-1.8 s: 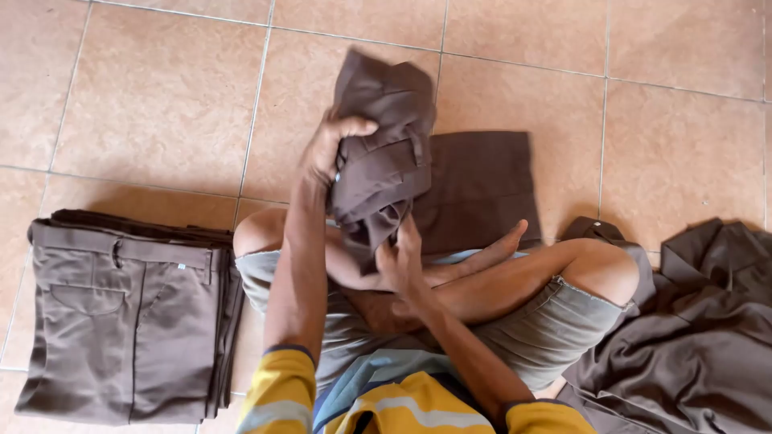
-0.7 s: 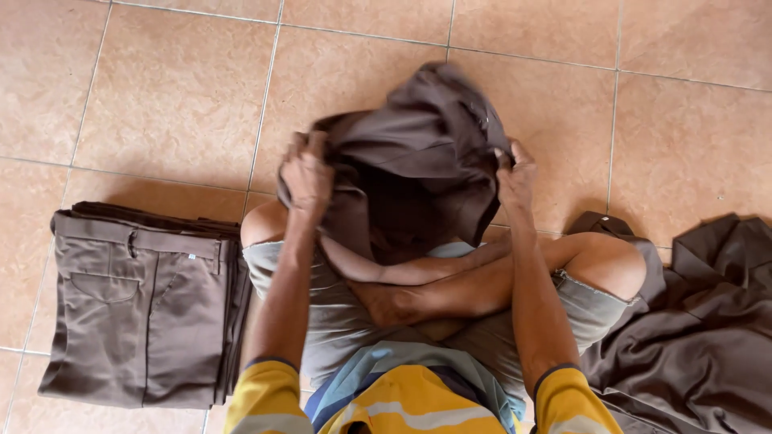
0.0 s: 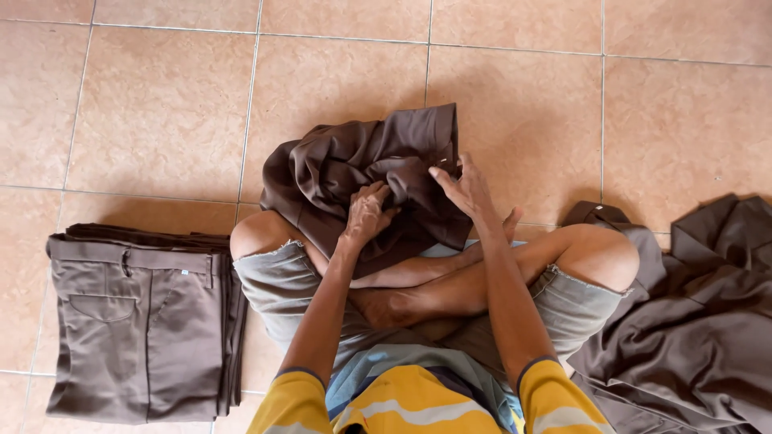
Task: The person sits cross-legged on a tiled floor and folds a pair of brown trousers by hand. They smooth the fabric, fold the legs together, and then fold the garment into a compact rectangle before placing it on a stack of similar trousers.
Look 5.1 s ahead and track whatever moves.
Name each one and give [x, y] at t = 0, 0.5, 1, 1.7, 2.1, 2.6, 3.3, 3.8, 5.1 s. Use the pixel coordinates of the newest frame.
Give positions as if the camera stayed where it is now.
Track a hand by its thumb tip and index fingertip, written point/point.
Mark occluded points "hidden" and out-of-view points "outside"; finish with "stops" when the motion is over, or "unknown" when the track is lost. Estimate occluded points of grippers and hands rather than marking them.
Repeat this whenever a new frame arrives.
brown trousers: [368, 178] [365, 193] [370, 189] [367, 185] [375, 171] [345, 158] [397, 146] [398, 145] [404, 141]
left hand: [399, 211]/[391, 191] [404, 165]/[421, 135] [399, 150]/[394, 138] [430, 154]/[429, 144] [392, 106]/[377, 93] [222, 109]/[215, 116] [228, 156]/[228, 167] [221, 160]/[221, 169] [409, 184]/[391, 140]
right hand: [439, 172]/[455, 161] [449, 172]/[438, 167] [427, 198]/[427, 175] [431, 173]/[449, 165] [379, 223]/[375, 198] [420, 172]/[452, 147] [476, 187]/[487, 145] [409, 193]/[403, 190] [433, 169]/[429, 168]

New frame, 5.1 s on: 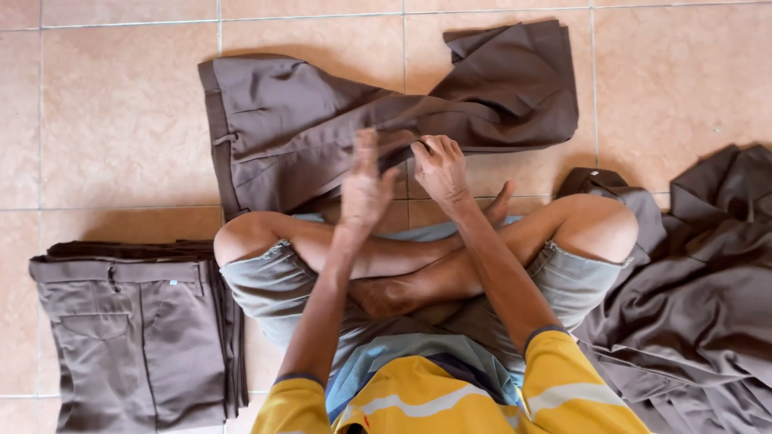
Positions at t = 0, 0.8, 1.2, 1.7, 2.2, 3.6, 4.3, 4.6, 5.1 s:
brown trousers: [386, 123] [358, 117] [360, 124] [355, 102] [355, 110] [314, 108] [319, 114] [317, 115] [296, 117]
left hand: [396, 167]/[371, 124] [237, 124]/[240, 110] [287, 109]/[294, 105] [233, 180]/[238, 181] [339, 171]/[330, 141] [339, 178]/[342, 173] [342, 189]/[343, 179] [355, 186]/[347, 182] [365, 190]/[365, 164]
right hand: [420, 149]/[416, 149] [444, 154]/[447, 138] [513, 122]/[503, 107] [441, 166]/[433, 145] [429, 167]/[427, 166] [493, 136]/[503, 131] [488, 134]/[498, 134] [489, 128]/[502, 135] [426, 116]/[435, 113]

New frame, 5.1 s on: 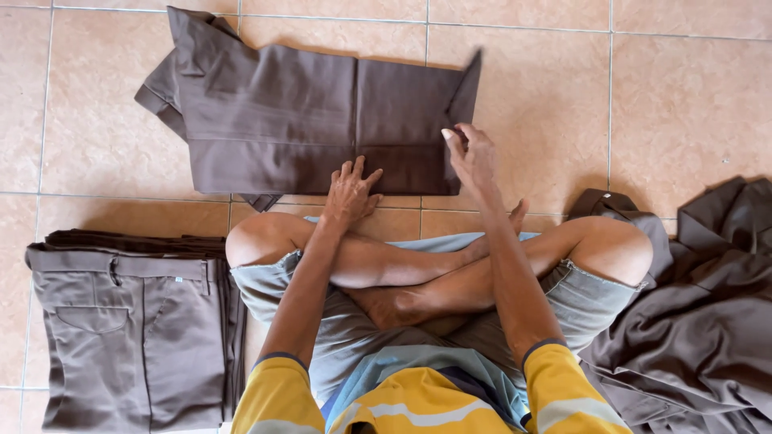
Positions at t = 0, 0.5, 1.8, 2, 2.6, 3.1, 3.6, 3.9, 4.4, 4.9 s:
brown trousers: [316, 121] [330, 121] [316, 113] [331, 114] [385, 110] [370, 109] [371, 109] [377, 109] [405, 119] [398, 116]
left hand: [380, 199]/[380, 173] [381, 204]/[385, 181] [406, 213]/[414, 189] [408, 213]/[415, 198] [390, 194]/[394, 182] [361, 175]/[349, 178] [304, 180]/[294, 184] [316, 170]/[295, 168] [372, 185]/[353, 162] [388, 177]/[382, 157]
right hand: [448, 129]/[456, 127] [498, 132]/[519, 126] [463, 142]/[475, 142] [500, 134]/[508, 133] [467, 155]/[479, 139] [426, 148]/[437, 126] [530, 136]/[550, 129] [553, 139]/[557, 142] [434, 159]/[463, 143] [427, 150]/[440, 135]

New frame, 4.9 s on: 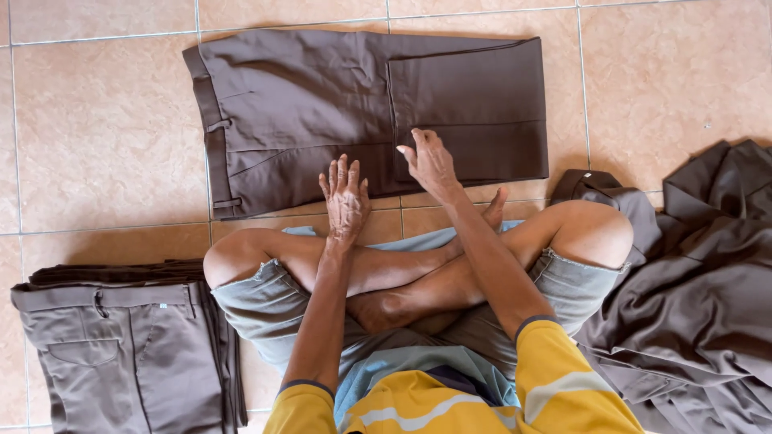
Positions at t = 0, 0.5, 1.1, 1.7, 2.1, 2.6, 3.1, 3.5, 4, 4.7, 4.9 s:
brown trousers: [368, 118] [366, 118] [367, 115] [339, 128] [337, 124] [374, 127] [311, 122] [331, 119] [370, 120] [357, 123] [357, 122]
left hand: [365, 181]/[356, 162] [400, 195]/[405, 175] [403, 156]/[396, 155] [354, 171]/[348, 170] [349, 170]/[340, 168] [402, 182]/[394, 171] [377, 197]/[389, 198] [396, 188]/[400, 192] [313, 158]/[305, 161] [296, 159]/[275, 170] [296, 147]/[282, 146]
right hand: [402, 149]/[414, 132] [438, 144]/[446, 127] [444, 142]/[449, 125] [500, 119]/[508, 126] [492, 130]/[502, 139] [533, 71]/[550, 93] [343, 107]/[347, 101] [411, 141]/[423, 136] [458, 135]/[463, 140] [431, 143]/[450, 145] [431, 141]/[450, 145]

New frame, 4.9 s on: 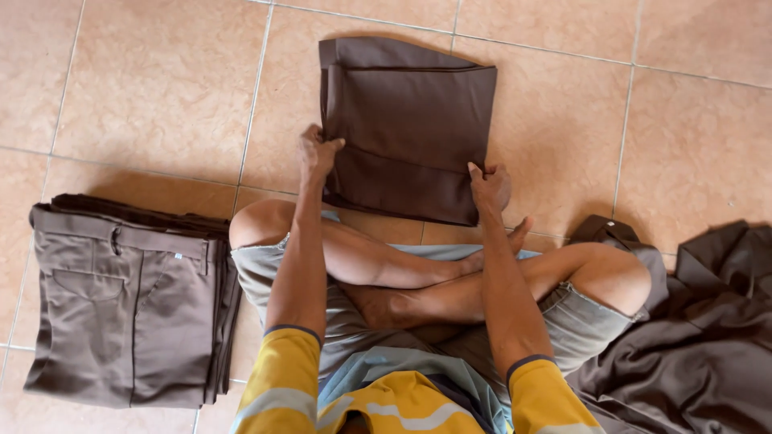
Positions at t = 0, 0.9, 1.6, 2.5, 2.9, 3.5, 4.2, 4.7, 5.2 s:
brown trousers: [405, 130] [413, 113] [423, 105] [440, 114] [440, 128] [438, 129] [432, 126] [437, 131] [419, 128]
left hand: [342, 140]/[329, 136] [430, 192]/[429, 177] [413, 206]/[412, 203] [351, 170]/[345, 173] [394, 192]/[382, 195] [390, 173]/[375, 150] [367, 100]/[342, 77] [372, 142]/[336, 116] [346, 165]/[332, 130]
right hand: [472, 164]/[488, 172] [489, 171]/[484, 179] [463, 162]/[488, 162] [452, 173]/[471, 164] [418, 195]/[428, 166] [417, 233]/[394, 208] [415, 239]/[392, 204] [416, 241]/[394, 207] [403, 226]/[397, 210]

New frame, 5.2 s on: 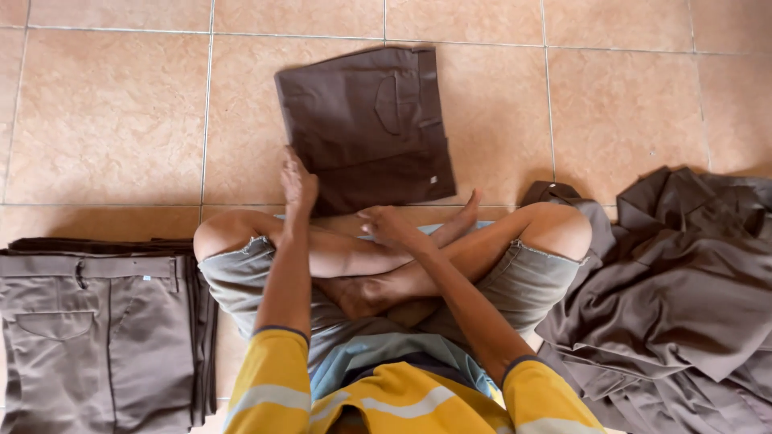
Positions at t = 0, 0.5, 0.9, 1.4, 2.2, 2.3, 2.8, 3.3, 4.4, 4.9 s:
brown trousers: [365, 129] [346, 131] [346, 127] [347, 129] [361, 133] stops
left hand: [305, 175]/[284, 143] [330, 174]/[292, 147] [337, 176]/[295, 145] [336, 177]/[293, 145] [314, 162]/[292, 142] [306, 162]/[282, 150] [322, 163]/[306, 142] [313, 161]/[278, 152] [306, 155]/[285, 152] [337, 168]/[300, 139]
right hand: [365, 222]/[357, 208] [417, 162]/[427, 164] [365, 159]/[379, 131] [413, 152]/[441, 146] [417, 149]/[440, 133] [426, 153]/[451, 142] [413, 150]/[431, 131] [420, 151]/[448, 146] [414, 154]/[448, 153] [383, 163]/[388, 144]

